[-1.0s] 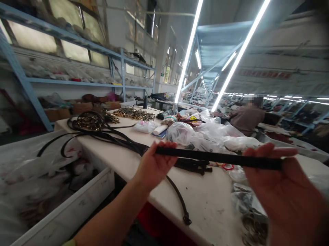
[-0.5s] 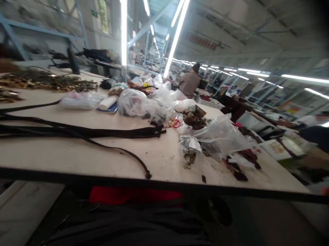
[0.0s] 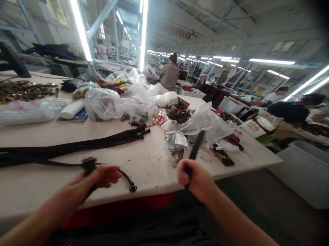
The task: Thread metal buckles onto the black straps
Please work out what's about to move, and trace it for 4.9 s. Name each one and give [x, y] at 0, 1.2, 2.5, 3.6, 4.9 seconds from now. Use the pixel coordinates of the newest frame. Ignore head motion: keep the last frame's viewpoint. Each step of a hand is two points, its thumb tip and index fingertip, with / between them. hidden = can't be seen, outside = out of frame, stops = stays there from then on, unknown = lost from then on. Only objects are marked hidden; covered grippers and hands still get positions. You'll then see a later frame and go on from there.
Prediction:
black strap with slider buckle: [191, 164] [133, 180] [139, 181] [127, 207] [139, 197]
metal swivel clasp: hidden hidden [173, 153] [145, 192] hidden
left hand: [108, 166]/[119, 167] [104, 160]/[105, 163] [131, 183]/[130, 190] [126, 197]/[121, 204] [128, 181]/[137, 174]
right hand: [183, 162]/[182, 172] [171, 149]/[171, 147] [173, 154]/[173, 154] [142, 195]/[146, 190] [131, 178]/[132, 188]

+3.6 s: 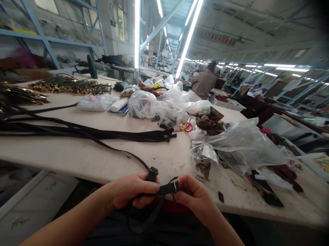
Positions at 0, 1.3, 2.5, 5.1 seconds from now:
black strap with slider buckle: [159, 198] [170, 193] [122, 167] [119, 144]
left hand: [161, 188]/[155, 193] [160, 174]/[167, 171] [159, 171]/[154, 173] [136, 140]/[137, 140]
right hand: [173, 193]/[175, 190] [169, 173]/[166, 183] [164, 169]/[160, 168] [181, 165]/[181, 156]

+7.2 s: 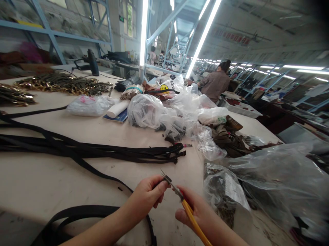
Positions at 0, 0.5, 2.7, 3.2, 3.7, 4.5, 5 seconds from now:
black strap with slider buckle: [91, 170] [91, 170] [91, 170] [109, 184] [174, 208] [140, 178] [161, 239]
red and yellow scissors: [186, 204] [185, 206] [201, 136] stops
left hand: [169, 181]/[166, 192] [174, 186]/[174, 196] outside outside unknown

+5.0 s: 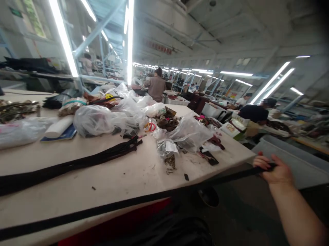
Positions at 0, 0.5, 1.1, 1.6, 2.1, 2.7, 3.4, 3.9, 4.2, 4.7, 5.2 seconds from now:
black strap with slider buckle: [139, 201] [150, 179] [138, 175] [136, 179] [138, 200] [138, 175] [139, 173] [150, 192] [151, 188] [150, 192] [149, 191]
metal swivel clasp: hidden hidden hidden hidden [153, 159] [172, 158] [170, 159] [153, 166] [151, 170] [150, 169] [150, 166]
metal swivel clasp: hidden hidden hidden hidden hidden hidden hidden [156, 164] [154, 170] [152, 170] hidden
right hand: [268, 157]/[268, 153] [143, 183]/[140, 195] [173, 159]/[173, 160] [169, 159]/[170, 161] [157, 155]/[157, 158] [174, 154]/[174, 156] [173, 156]/[174, 157] [158, 160]/[157, 164] [155, 163]/[154, 167] [153, 164]/[156, 167] [153, 165]/[154, 164]

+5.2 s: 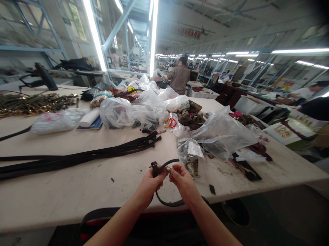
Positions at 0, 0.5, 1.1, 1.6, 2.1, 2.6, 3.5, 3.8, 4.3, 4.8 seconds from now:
black strap with slider buckle: [166, 203] [164, 199] [165, 203] [163, 200] [167, 203] [167, 205] [164, 205] [162, 208] [161, 208] [172, 174]
metal swivel clasp: [168, 171] [166, 170] [166, 172] [166, 172] [169, 172] [170, 175] [168, 177] [169, 178] hidden hidden
left hand: [167, 171]/[165, 169] [167, 171]/[164, 171] [168, 173]/[165, 173] [166, 173]/[162, 171] [167, 175]/[164, 172] [170, 177]/[167, 175] [166, 177]/[168, 174] [168, 178]/[167, 187] [170, 181]/[167, 192] [173, 179]/[171, 188]
right hand: [172, 171]/[172, 169] [170, 172]/[170, 173] [169, 172]/[169, 169] [167, 175]/[166, 173] [171, 178]/[170, 178] [170, 177]/[168, 176] [170, 180]/[167, 173] [171, 179]/[169, 173] [168, 179]/[167, 180] [172, 171]/[172, 179]

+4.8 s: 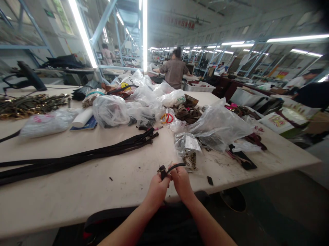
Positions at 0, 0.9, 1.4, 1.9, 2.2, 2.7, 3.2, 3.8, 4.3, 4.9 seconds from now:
black strap with slider buckle: [170, 169] [158, 201] [160, 201] [155, 200] [177, 191] [164, 203] [153, 176] [160, 183] [162, 196] [102, 206]
metal swivel clasp: hidden [165, 174] [164, 174] [169, 177] [173, 174] [180, 168] [174, 166] [173, 175] [164, 193] hidden
metal swivel clasp: hidden [170, 175] [167, 173] [188, 167] [190, 170] hidden hidden hidden hidden hidden
left hand: [170, 174]/[169, 183] [166, 173]/[163, 182] [163, 171]/[161, 181] [167, 175]/[165, 180] [183, 161]/[181, 167] [161, 169]/[157, 172] [153, 176]/[150, 182] [158, 181]/[152, 188] [157, 174]/[161, 178] [150, 176]/[156, 170]
right hand: [170, 166]/[170, 174] [172, 169]/[165, 172] [169, 170]/[166, 174] [191, 165]/[188, 164] [197, 171]/[195, 167] [184, 163]/[184, 161] [178, 164]/[178, 158] [170, 171]/[169, 169] [178, 167]/[173, 172] [156, 178]/[157, 188]

